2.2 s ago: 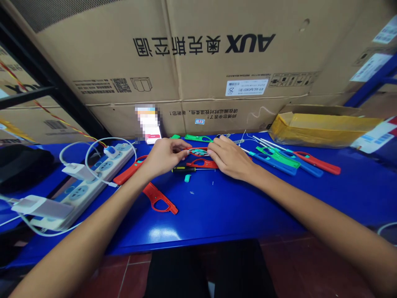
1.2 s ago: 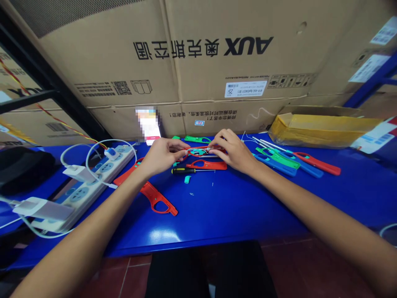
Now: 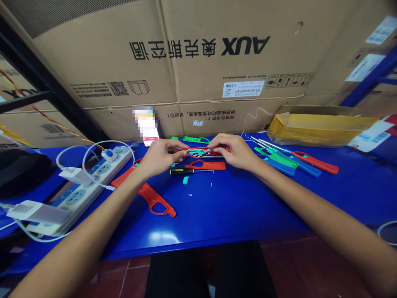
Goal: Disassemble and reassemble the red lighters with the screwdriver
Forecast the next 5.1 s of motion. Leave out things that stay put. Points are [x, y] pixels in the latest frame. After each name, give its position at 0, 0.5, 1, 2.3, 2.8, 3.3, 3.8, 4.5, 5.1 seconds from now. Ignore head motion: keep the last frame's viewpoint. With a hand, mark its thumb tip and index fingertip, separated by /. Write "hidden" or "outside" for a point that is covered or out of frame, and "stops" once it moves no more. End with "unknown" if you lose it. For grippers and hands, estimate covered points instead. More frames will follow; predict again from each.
right hand: [213, 149]/[210, 152] [211, 153]/[208, 150] [214, 153]/[209, 156] [208, 150]/[210, 147] [210, 149]/[210, 148] [220, 152]/[208, 154] [222, 152]/[205, 153] [216, 149]/[205, 145] [211, 153]/[203, 149]

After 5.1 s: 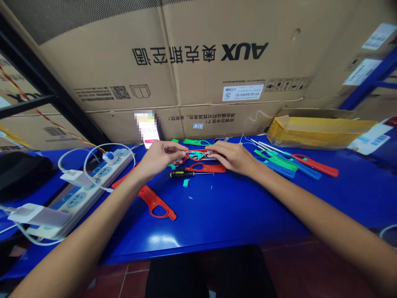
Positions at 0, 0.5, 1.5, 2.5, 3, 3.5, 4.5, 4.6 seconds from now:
lighter inner assembly with metal tube: [188, 156] [183, 164] [184, 165] [179, 166] [185, 162] [187, 162] [187, 158] [187, 157]
left hand: [188, 154]/[189, 151] [189, 156]/[191, 154] [190, 157]/[191, 154] [187, 157]/[192, 157] [187, 165]/[187, 162] [185, 164]/[189, 163] [186, 157]/[182, 166] [185, 156]/[178, 167]
right hand: [211, 156]/[203, 152] [214, 150]/[208, 152] [208, 157]/[204, 155] [185, 168]/[184, 170] [190, 165]/[190, 163] [191, 162]/[188, 161] stops

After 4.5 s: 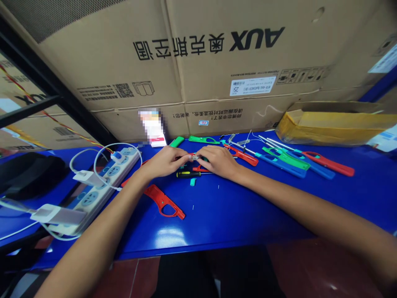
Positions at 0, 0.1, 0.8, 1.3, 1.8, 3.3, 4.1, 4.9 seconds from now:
lighter inner assembly with metal tube: [194, 157] [194, 156] [194, 156] [192, 154] [192, 156] [202, 159] stops
left hand: [192, 157]/[189, 165] [191, 155]/[184, 166] [191, 154]/[188, 162] [191, 150]/[193, 153] [193, 149]/[190, 154] [207, 161]/[206, 158] stops
right hand: [197, 159]/[196, 159] [197, 158]/[196, 159] [196, 158]/[198, 163] [215, 156]/[212, 152] [221, 154]/[219, 156] [209, 162]/[203, 154] [211, 160]/[204, 154] [211, 158]/[204, 154]

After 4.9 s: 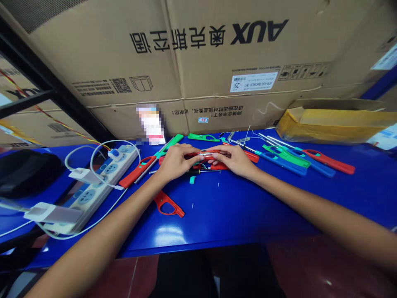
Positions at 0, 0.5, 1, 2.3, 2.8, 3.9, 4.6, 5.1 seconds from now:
left hand: [205, 156]/[206, 154] [204, 156]/[208, 155] [190, 157]/[183, 151] [204, 157]/[205, 158] [198, 154]/[203, 157] [204, 158]/[201, 156] [207, 163]/[204, 160] [209, 166]/[204, 164]
right hand: [211, 156]/[204, 152] [208, 158]/[204, 154] [213, 152]/[209, 150] [213, 152]/[209, 151] [213, 152]/[209, 151] [211, 156]/[207, 154] [209, 162]/[204, 159] [208, 165]/[207, 168]

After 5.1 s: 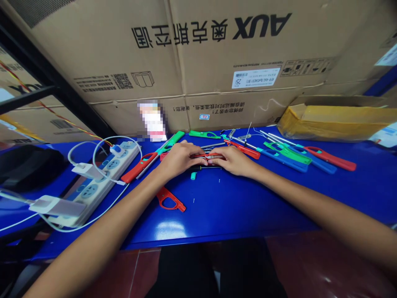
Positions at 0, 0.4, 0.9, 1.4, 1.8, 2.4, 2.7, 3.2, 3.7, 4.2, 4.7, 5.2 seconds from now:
red lighter casing half: [213, 158] [213, 157] [214, 157] [215, 158] [216, 160] [214, 159] [214, 160] [214, 159] [214, 158] [214, 166] [219, 173] [220, 176]
lighter inner assembly with metal tube: [206, 156] [206, 156] [207, 156] [208, 157] [207, 157] [201, 155] [194, 158] [196, 156] [196, 155] [197, 163] [202, 170] [204, 175]
left hand: [210, 162]/[205, 160] [210, 159]/[206, 160] [211, 161]/[207, 161] [211, 162]/[207, 162] [211, 162]/[206, 162] [206, 164]/[203, 157] [191, 169]/[190, 158] [192, 160]/[191, 159] [193, 160]/[191, 159] [195, 168]/[193, 170] [197, 172]/[199, 174] [199, 179]/[201, 182]
right hand: [209, 161]/[208, 164] [208, 161]/[205, 163] [211, 161]/[211, 167] [210, 161]/[213, 169] [212, 166]/[213, 170] [209, 164]/[211, 167] [210, 165]/[215, 167] [214, 164]/[220, 166] [215, 163]/[221, 165] [215, 173]/[218, 176] [222, 179]/[224, 177] [224, 182]/[218, 174]

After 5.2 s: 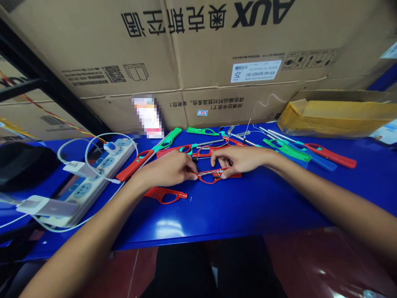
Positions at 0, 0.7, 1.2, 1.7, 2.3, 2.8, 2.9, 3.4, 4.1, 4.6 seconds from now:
red lighter casing half: [218, 174] [216, 173] [215, 172] [215, 170] stops
lighter inner assembly with metal tube: [202, 173] [200, 171] [204, 171] [207, 169] [199, 167] [197, 168] [197, 167] [194, 168] stops
left hand: [197, 177]/[199, 181] [191, 174]/[194, 173] [208, 170]/[210, 172] [197, 179]/[208, 171] [188, 170]/[202, 171] [186, 170]/[198, 173] [186, 172]/[198, 174] [184, 158]/[191, 159] [189, 161]/[198, 156] [190, 153]/[190, 154]
right hand: [223, 180]/[216, 172] [215, 177]/[214, 171] [215, 176]/[213, 170] [214, 173]/[212, 169] [213, 172]/[206, 169] [213, 172]/[205, 171] stops

